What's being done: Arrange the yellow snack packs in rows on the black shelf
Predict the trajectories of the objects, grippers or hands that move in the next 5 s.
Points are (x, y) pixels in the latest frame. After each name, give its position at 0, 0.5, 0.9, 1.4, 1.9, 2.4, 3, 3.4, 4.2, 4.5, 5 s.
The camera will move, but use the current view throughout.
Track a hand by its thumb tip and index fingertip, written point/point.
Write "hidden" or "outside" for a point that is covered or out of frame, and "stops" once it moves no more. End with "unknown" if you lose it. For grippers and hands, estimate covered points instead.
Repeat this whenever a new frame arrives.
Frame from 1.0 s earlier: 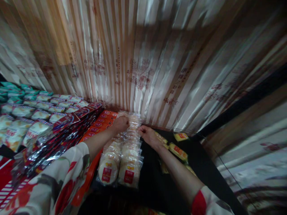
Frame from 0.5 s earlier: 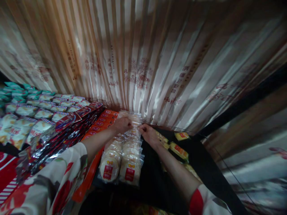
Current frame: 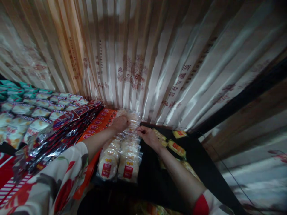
left hand: (128, 122)/(126, 123) (128, 122)/(127, 123) (129, 127)/(126, 128) (127, 126)/(126, 127) (128, 127)/(126, 126) (127, 131)/(126, 131) (127, 129)/(125, 130) (127, 134)/(125, 135) (127, 134)/(125, 134) (127, 139)/(126, 134) (126, 138)/(126, 135)
right hand: (136, 131)/(136, 133) (137, 131)/(136, 133) (137, 129)/(137, 132) (137, 135)/(138, 135) (136, 133)/(136, 135) (138, 134)/(140, 136) (135, 137)/(136, 140) (135, 136)/(136, 140) (134, 143)/(134, 145) (134, 141)/(134, 143) (135, 150)/(137, 154)

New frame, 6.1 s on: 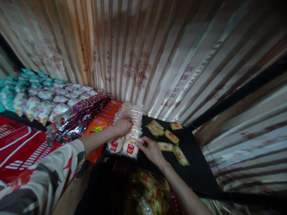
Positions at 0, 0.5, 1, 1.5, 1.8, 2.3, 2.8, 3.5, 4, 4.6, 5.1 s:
row of clear rice cracker packs: (134, 131) (133, 127) (133, 126) (134, 126) (133, 127) (134, 122) (134, 128) (135, 128) (134, 128) stops
left hand: (130, 129)/(130, 128) (129, 147)/(129, 138) (127, 150)/(118, 139) (125, 150)/(118, 139) (118, 145)/(112, 134) (131, 149)/(132, 139) (123, 143)/(120, 132) (129, 144)/(123, 132) (127, 143)/(123, 131) (128, 142)/(122, 129) (124, 140)/(118, 128)
right hand: (137, 142)/(141, 145) (137, 139)/(139, 142) (134, 139)/(143, 132) (134, 139)/(142, 132) (133, 138)/(142, 132) (133, 139)/(142, 133) (140, 136)/(144, 131) (150, 116)/(145, 112) (149, 116)/(144, 113) (151, 115)/(146, 113) (147, 110)/(144, 108)

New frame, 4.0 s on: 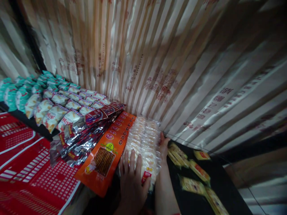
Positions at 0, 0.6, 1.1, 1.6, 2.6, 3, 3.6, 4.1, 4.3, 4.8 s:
left hand: (145, 174)/(140, 155) (147, 174)/(140, 154) (142, 169)/(135, 151) (140, 169)/(135, 151) (139, 169)/(136, 153) (140, 169)/(136, 153) (140, 171)/(136, 154) (143, 176)/(140, 159) (142, 178)/(142, 162) (142, 186)/(145, 172)
right hand: (169, 139)/(161, 132) (174, 138)/(166, 133) (167, 130)/(162, 127) (168, 132)/(162, 128) unknown

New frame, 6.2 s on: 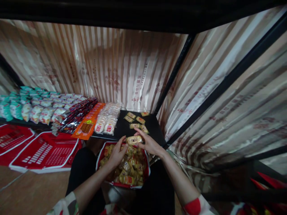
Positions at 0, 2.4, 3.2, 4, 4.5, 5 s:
yellow snack pack: (134, 140) (125, 105) stops
left hand: (127, 144)/(125, 137) (126, 110)/(126, 109) (125, 110)/(125, 109) (131, 122)/(132, 119) (130, 119)/(131, 114) (128, 116)/(127, 114)
right hand: (138, 144)/(134, 129) (126, 109)/(127, 109) (125, 109)/(126, 109) (133, 117)/(132, 115) (133, 115)/(132, 115) (130, 115)/(130, 115)

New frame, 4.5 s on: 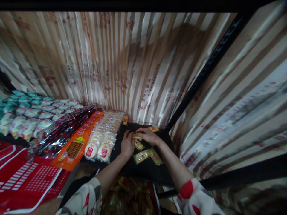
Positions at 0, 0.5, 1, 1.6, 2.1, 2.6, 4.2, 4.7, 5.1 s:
yellow snack pack: (136, 137) (132, 130) (127, 122) (125, 119) (124, 118) (124, 121) (124, 121) hidden hidden
yellow snack pack: (139, 145) (139, 145) (139, 145) (139, 145) (139, 145) (139, 145) (130, 136) (125, 122) (125, 120)
left hand: (133, 140)/(134, 132) (129, 135)/(128, 131) (127, 130)/(127, 126) (126, 126)/(125, 123) (125, 125)/(125, 122) (128, 130)/(128, 128) (127, 135)/(130, 136) (125, 133)/(124, 129) (124, 130)/(123, 126)
right hand: (136, 133)/(135, 133) (132, 134)/(132, 133) (128, 125)/(128, 124) (126, 123)/(126, 120) (125, 122)/(126, 119) (140, 129)/(139, 128) (131, 136)/(130, 134) (126, 126)/(126, 125) (125, 125)/(126, 123)

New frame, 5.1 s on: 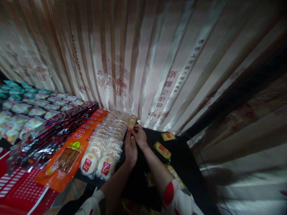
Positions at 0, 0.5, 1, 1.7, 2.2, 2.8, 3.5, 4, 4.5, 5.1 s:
yellow snack pack: (163, 150) (163, 150) (161, 151) (140, 139) (135, 135) (131, 128) (131, 127) (131, 130) (132, 133) (132, 133)
yellow snack pack: (152, 179) (152, 179) (152, 179) (152, 179) (152, 179) (152, 179) (152, 179) (152, 179) (159, 179) (152, 171)
left hand: (132, 137)/(131, 130) (133, 137)/(133, 131) (133, 138)/(133, 131) (131, 140)/(133, 138) (132, 145)/(129, 138) (134, 150)/(133, 136) (135, 147)/(133, 135) (136, 146)/(134, 139) (152, 172)/(154, 167) (152, 177)/(150, 168)
right hand: (132, 130)/(133, 127) (145, 135)/(144, 132) (161, 152)/(160, 149) (140, 140)/(141, 129) (137, 134)/(136, 128) (132, 130)/(133, 122) (132, 130)/(133, 124) (157, 145)/(156, 139) (173, 178)/(170, 170) (161, 173)/(159, 161)

